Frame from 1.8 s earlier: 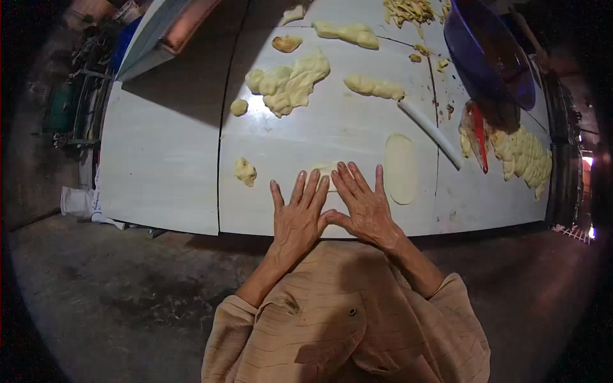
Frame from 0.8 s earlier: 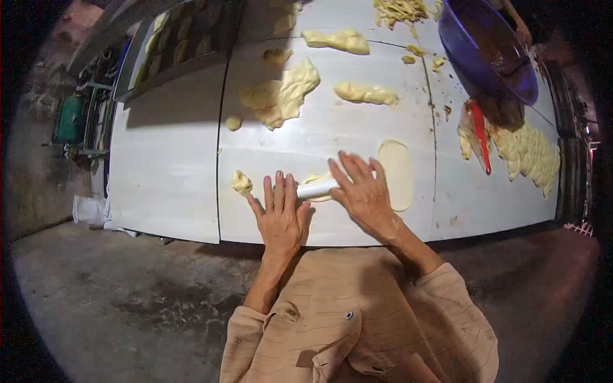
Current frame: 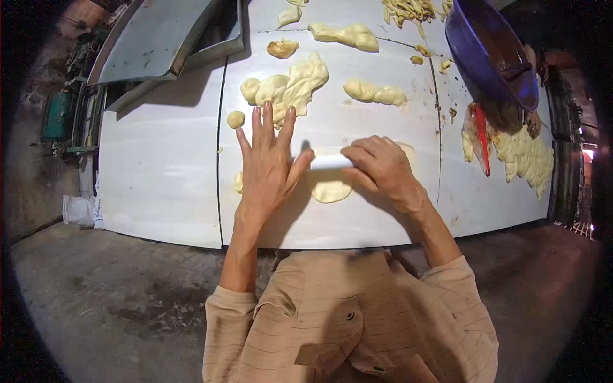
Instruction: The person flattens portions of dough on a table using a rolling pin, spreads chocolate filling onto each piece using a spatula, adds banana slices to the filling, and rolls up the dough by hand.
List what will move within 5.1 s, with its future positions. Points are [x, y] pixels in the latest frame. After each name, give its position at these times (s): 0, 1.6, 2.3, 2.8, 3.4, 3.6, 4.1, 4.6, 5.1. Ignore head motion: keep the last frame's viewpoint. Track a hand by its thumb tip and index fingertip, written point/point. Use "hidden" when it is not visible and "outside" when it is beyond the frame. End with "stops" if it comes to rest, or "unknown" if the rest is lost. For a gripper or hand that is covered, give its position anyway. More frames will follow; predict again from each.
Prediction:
white rolling pin: [328, 162] [329, 144] [446, 126] [453, 140] stops
red spatula: [482, 137] [482, 137] [482, 137] [482, 137] [467, 125] [462, 121] [490, 124] [460, 58] [473, 70]
left hand: [306, 149]/[288, 108] [301, 103]/[281, 74] [335, 178]/[328, 143] [343, 177]/[344, 145] [290, 168]/[282, 148] [284, 175]/[271, 159] [273, 207]/[245, 198] [269, 212]/[240, 206] unknown
right hand: [347, 175]/[347, 154] [338, 103]/[346, 75] [443, 139]/[451, 128] [293, 2]/outside [481, 113]/[482, 112] [472, 142]/[475, 139] [512, 142]/[512, 133] [481, 64]/[480, 60] [489, 77]/[493, 85]

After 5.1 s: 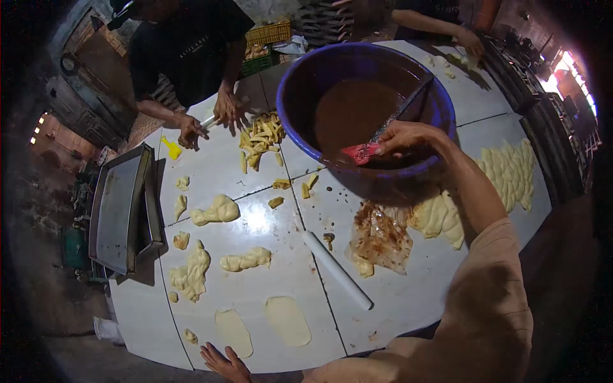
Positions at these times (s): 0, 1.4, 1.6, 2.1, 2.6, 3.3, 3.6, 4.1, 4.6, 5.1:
red spatula: [364, 151] [321, 308] [321, 302] [329, 309] [388, 147] [367, 145] [362, 147] [277, 308] [260, 330] [263, 323]
right hand: [375, 153]/[388, 155] [327, 321]/[330, 313] [328, 320]/[332, 313] [332, 321]/[338, 312] [393, 171]/[395, 174] [381, 146]/[393, 152] [378, 150]/[389, 157] [282, 316]/[288, 307] [265, 346]/[266, 338] [267, 344]/[272, 335]

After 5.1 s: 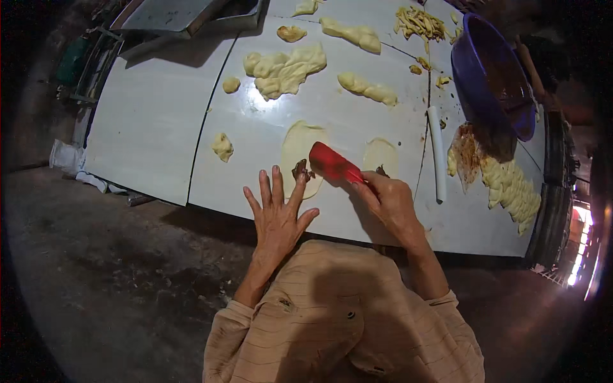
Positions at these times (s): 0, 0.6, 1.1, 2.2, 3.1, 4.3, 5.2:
red spatula: [337, 166] [446, 113] [513, 136] hidden hidden [470, 161] [470, 161]
banana slice: hidden hidden hidden hidden [418, 47] [378, 184] hidden
left hand: [315, 209]/[300, 173] [297, 207]/[285, 180] [293, 209]/[293, 192] [284, 221]/[272, 196] [287, 218]/[277, 192] [361, 199]/[361, 193] [365, 182]/[355, 175]
right hand: [355, 186]/[357, 180] [447, 141]/[444, 141] [508, 157]/[510, 154] [410, 44]/[410, 41] [418, 49]/[419, 47] [384, 201]/[386, 194] [389, 181]/[393, 179]

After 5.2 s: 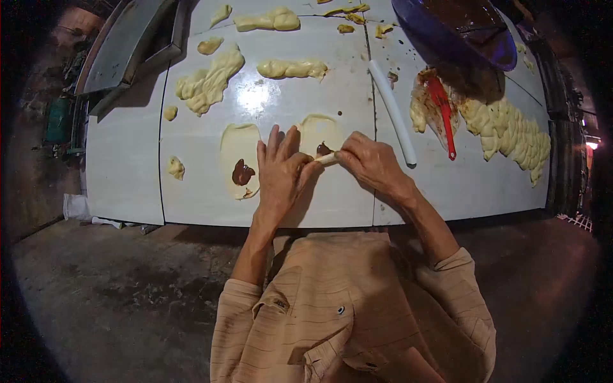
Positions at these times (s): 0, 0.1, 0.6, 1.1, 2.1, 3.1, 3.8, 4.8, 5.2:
flat oval dough piece: [322, 144] [321, 143] [321, 141] [323, 140] [319, 133] [315, 115] [327, 150] [329, 145] [329, 145]
banana slice: [345, 11] [345, 11] [345, 11] [345, 11] [345, 11] [345, 11] [345, 11] [338, 22] outside
left hand: [317, 165]/[306, 160] [314, 161]/[304, 158] [305, 163]/[308, 142] [324, 158]/[304, 111] [301, 150]/[302, 136] [300, 127]/[300, 114] [313, 158]/[315, 142] [268, 196]/[255, 179] [239, 209]/[229, 199]
right hand: [339, 157]/[346, 154] [341, 149]/[348, 147] [344, 154]/[344, 138] [332, 145]/[333, 106] [344, 144]/[341, 128] [333, 124]/[329, 111] [348, 154]/[346, 144] [340, 22]/[342, 18] outside

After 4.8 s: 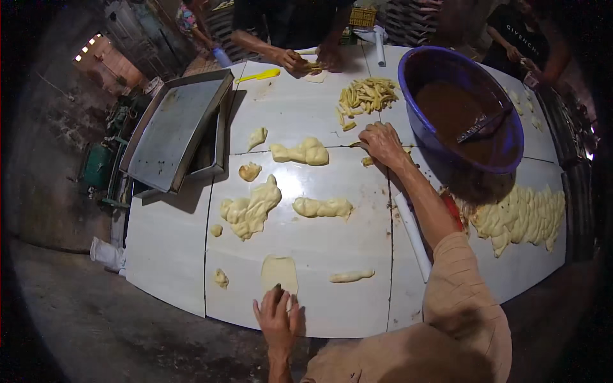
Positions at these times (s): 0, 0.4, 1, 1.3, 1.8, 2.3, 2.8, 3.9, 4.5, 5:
flat oval dough piece: [279, 276] [279, 276] [279, 276] [279, 276] [279, 285] [281, 278] [278, 276] [278, 273] [279, 268] [279, 261]
banana slice: [360, 145] [366, 113] [323, 204] [282, 289] [281, 300] [287, 294] hidden hidden hidden hidden
left hand: [298, 307]/[288, 294] [273, 314]/[265, 306] [251, 302]/[247, 293] [268, 310]/[265, 303] [283, 312]/[283, 306] [278, 296]/[278, 291] [275, 289]/[274, 281] [273, 286]/[273, 278] [276, 282]/[273, 262] [269, 268]/[268, 263]
right hand: [362, 142]/[364, 137] [360, 112]/[361, 117] [329, 210]/[335, 208] [300, 293]/[304, 289] [297, 309]/[297, 300] [307, 296]/[308, 290] [300, 297]/[300, 290] [300, 286]/[300, 280] [295, 279]/[296, 258] [303, 269]/[299, 260]

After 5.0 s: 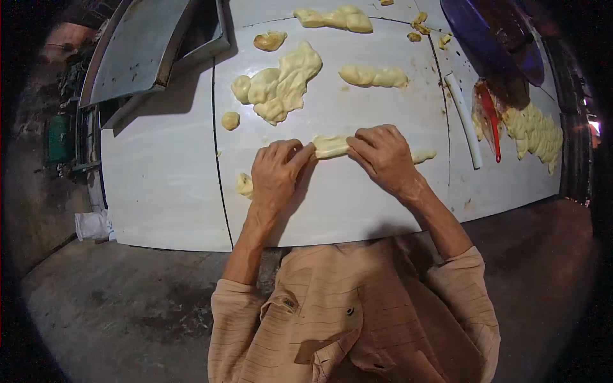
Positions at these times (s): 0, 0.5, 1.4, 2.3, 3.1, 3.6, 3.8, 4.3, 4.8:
flat oval dough piece: [330, 146] [330, 139] [412, 139] [413, 152] [184, 64] [168, 58] [160, 53] [149, 61] [149, 61]
flat oval dough piece: [422, 155] [422, 155] [422, 155] [421, 161] [187, 67] [173, 57] [165, 53] [156, 61] [156, 61]
small dough lump: [244, 186] [244, 186] [244, 186] [244, 186] [244, 186] [244, 186] [244, 186] [249, 194] [355, 171]
left hand: [310, 160]/[312, 152] [311, 149]/[314, 135] [397, 143]/[395, 136] [395, 163]/[398, 153] [180, 86]/[168, 80] [168, 71]/[160, 70] [160, 66]/[157, 65] [196, 168]/[184, 150] [328, 206]/[327, 181]
right hand: [355, 155]/[351, 143] [350, 143]/[344, 126] [432, 142]/[427, 130] [431, 161]/[429, 145] [212, 45]/[203, 36] [180, 41]/[174, 40] [169, 40]/[162, 36] [254, 197]/[251, 182] [360, 174]/[364, 151]

